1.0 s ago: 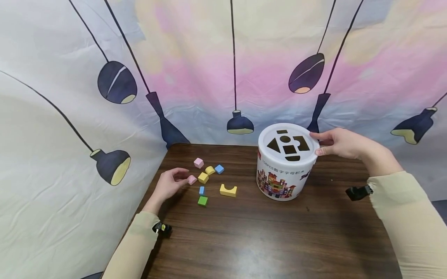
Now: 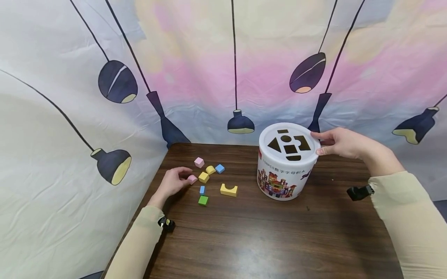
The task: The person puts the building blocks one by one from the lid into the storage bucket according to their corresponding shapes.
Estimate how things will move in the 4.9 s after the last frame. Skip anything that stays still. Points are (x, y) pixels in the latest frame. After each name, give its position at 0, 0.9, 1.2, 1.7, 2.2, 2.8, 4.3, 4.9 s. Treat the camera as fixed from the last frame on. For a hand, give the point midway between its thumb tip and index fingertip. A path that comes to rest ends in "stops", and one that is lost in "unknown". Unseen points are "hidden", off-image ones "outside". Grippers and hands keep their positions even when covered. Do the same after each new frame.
flat pink block: (192, 179) (192, 179) (192, 179) (190, 176) (198, 171) (209, 169) (242, 159) (267, 151)
left hand: (186, 176) (188, 178) (188, 178) (186, 175) (193, 170) (204, 170) (240, 158) (265, 149)

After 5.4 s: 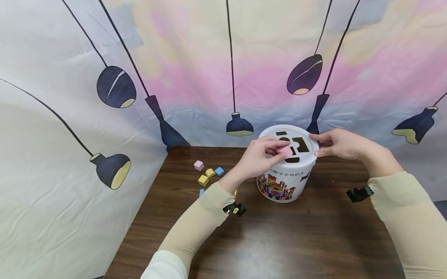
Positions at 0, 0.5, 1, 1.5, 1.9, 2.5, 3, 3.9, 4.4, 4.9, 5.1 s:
flat pink block: (284, 152) (290, 152) (293, 155) (294, 157) (294, 157) hidden hidden hidden hidden hidden hidden
left hand: (283, 150) (289, 151) (293, 153) (295, 155) (295, 154) (292, 155) (275, 152) (214, 164) (212, 179) (216, 186) (217, 188)

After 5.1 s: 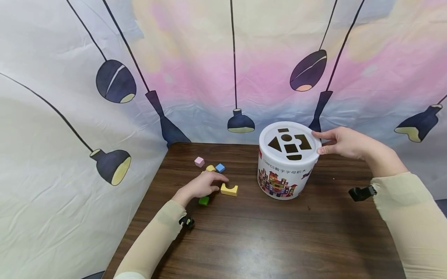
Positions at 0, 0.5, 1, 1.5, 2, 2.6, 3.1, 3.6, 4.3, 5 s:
yellow arch block: (229, 191) (230, 192) (231, 187) (230, 183) (233, 170) (250, 147) (284, 138) (298, 138) (303, 137) (306, 138)
left hand: (218, 185) (220, 193) (222, 192) (222, 188) (225, 174) (242, 154) (275, 144) (291, 143) (297, 140) (300, 141)

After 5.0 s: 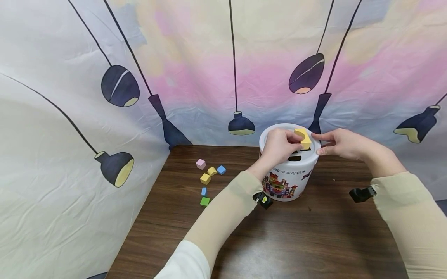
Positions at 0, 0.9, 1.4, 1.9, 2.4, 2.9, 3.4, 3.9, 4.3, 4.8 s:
left hand: (299, 142) (300, 145) (298, 146) (288, 141) (231, 166) (205, 183) (199, 191) stops

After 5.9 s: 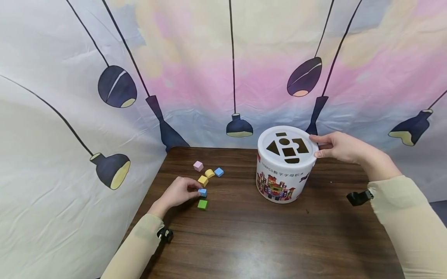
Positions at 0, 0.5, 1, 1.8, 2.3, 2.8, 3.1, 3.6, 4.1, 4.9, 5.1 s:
small blue rectangular block: (203, 192) (207, 184) (218, 176) (236, 155) (254, 144) (273, 134) (277, 130) (282, 130) (282, 130) (283, 133) hidden
left hand: (195, 193) (202, 185) (212, 177) (231, 156) (249, 143) (266, 134) (271, 129) (276, 128) stops

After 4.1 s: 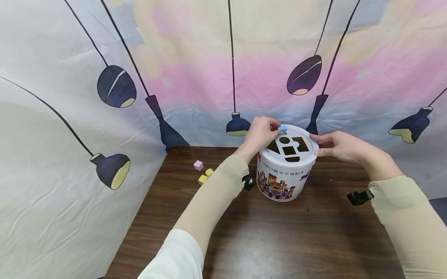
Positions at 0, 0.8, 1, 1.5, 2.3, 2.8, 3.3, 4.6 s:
left hand: (277, 128) (278, 129) (277, 130) (274, 131) (221, 166) (203, 194) (201, 202) (199, 203)

